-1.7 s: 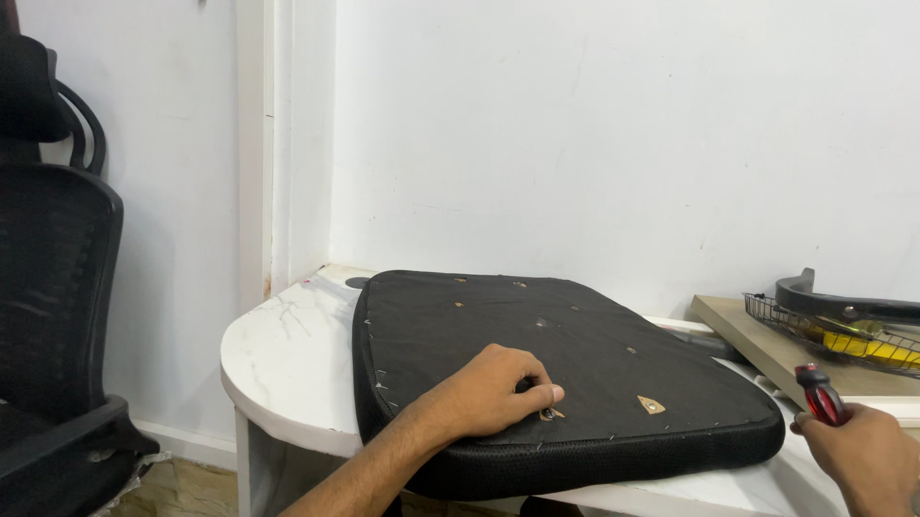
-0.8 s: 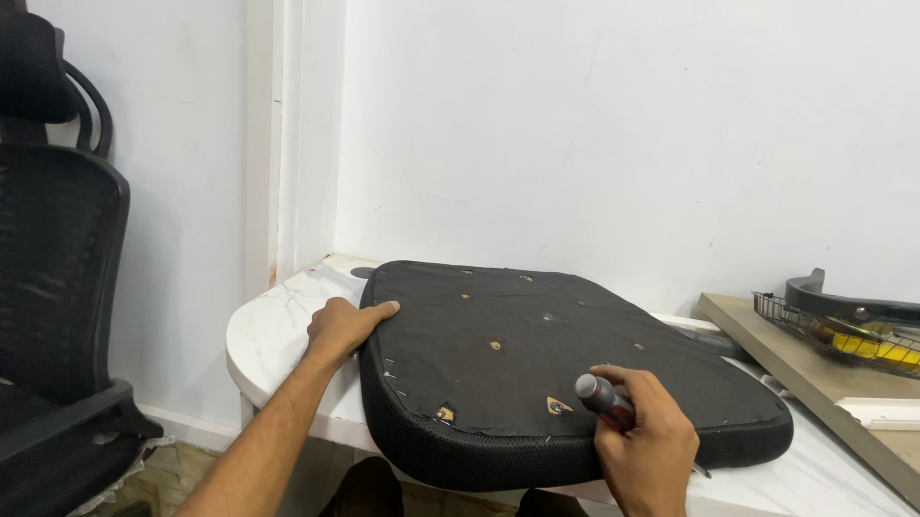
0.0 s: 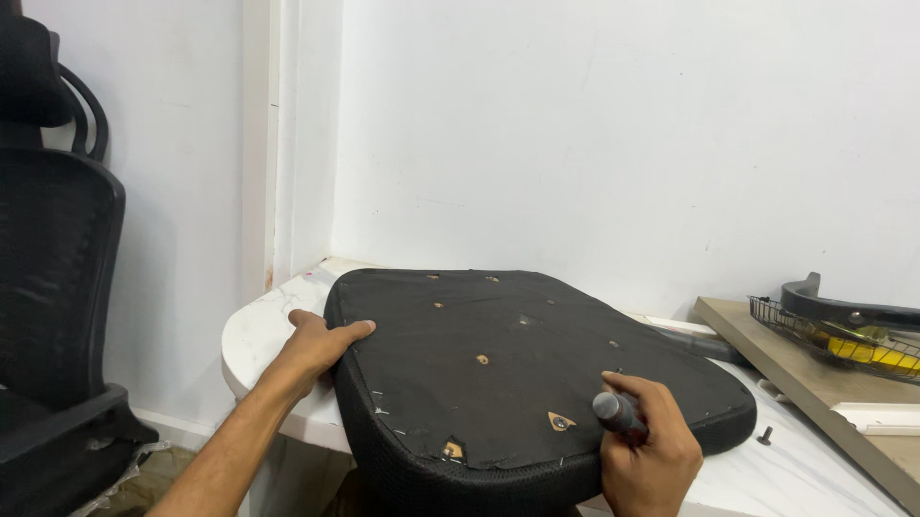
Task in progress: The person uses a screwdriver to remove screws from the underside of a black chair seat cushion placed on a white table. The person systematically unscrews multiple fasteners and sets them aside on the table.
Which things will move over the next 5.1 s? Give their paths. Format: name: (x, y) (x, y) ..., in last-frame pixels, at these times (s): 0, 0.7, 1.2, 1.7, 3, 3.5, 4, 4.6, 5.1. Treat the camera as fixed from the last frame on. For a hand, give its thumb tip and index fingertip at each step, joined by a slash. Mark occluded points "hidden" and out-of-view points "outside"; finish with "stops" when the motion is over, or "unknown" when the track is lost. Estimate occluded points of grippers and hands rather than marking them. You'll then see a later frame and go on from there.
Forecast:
red and black screwdriver: (624, 419) (685, 389) (609, 363) (553, 342) (587, 280) (589, 282) (601, 287) stops
small black screw: hidden hidden (518, 354) hidden (542, 368) stops
left hand: (366, 326)/(294, 322) (419, 355)/(387, 337) (522, 363)/(522, 346) (531, 371)/(529, 361) (531, 368)/(535, 364) (532, 371)/(533, 364) stops
right hand: (610, 401)/(609, 378) (653, 390)/(653, 375) (592, 378)/(600, 359) (554, 362)/(550, 359) (574, 265)/(575, 266) (564, 289)/(580, 280) (585, 285)/(586, 274) (579, 289)/(588, 281) (587, 286)/(585, 269)

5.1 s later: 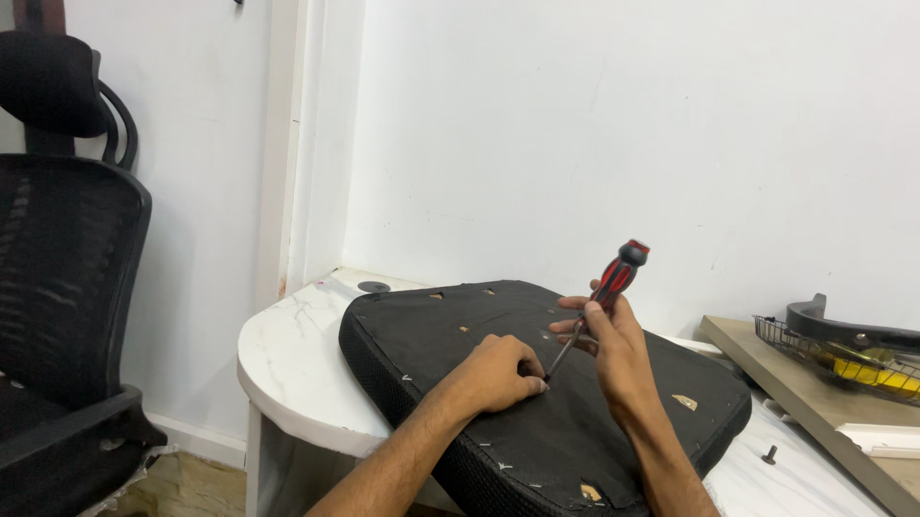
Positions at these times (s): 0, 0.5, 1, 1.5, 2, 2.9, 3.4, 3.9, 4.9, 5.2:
left hand: (542, 387)/(537, 378) (544, 389)/(538, 379) (542, 389)/(537, 381) (528, 380)/(540, 378) stops
right hand: (590, 301)/(589, 285) (582, 308)/(585, 301) (594, 304)/(595, 290) (583, 311)/(587, 298) (581, 306)/(589, 293) (581, 306)/(576, 288) (587, 309)/(597, 301) (584, 312)/(596, 291) (584, 306)/(603, 295) (582, 307)/(602, 302)

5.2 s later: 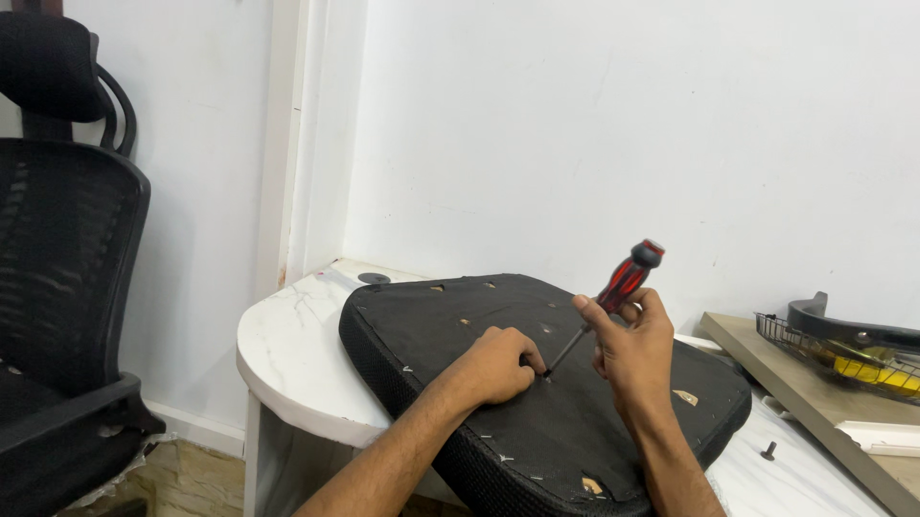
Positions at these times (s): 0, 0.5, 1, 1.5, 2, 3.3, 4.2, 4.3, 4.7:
red and black screwdriver: (609, 299) (608, 295) (599, 293) (610, 297) (606, 293) (600, 290) (605, 293) (593, 289) (594, 288)
right hand: (585, 300)/(605, 296) (587, 299)/(592, 284) (584, 304)/(607, 291) (593, 298)/(603, 287) stops

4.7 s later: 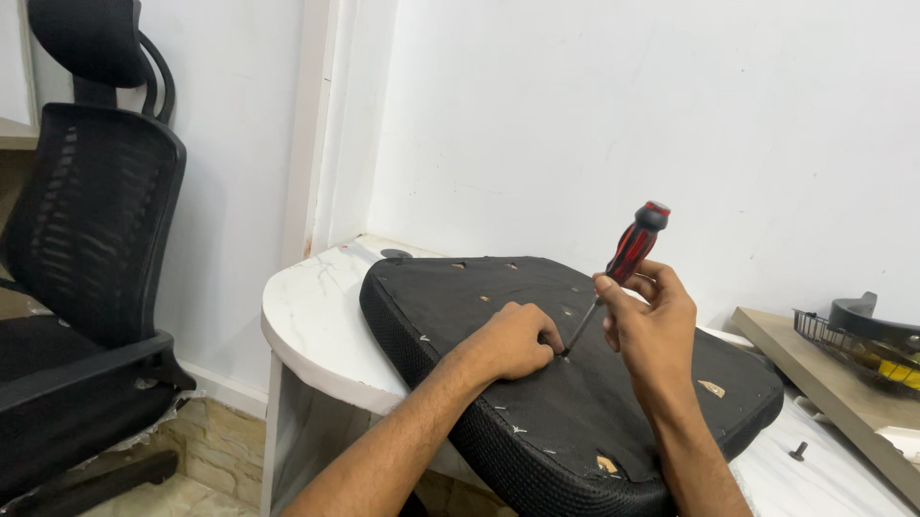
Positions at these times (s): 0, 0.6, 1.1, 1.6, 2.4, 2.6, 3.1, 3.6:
red and black screwdriver: (620, 269) (619, 270) (628, 275) (621, 271) (623, 272) (633, 277) (637, 282) (628, 274)

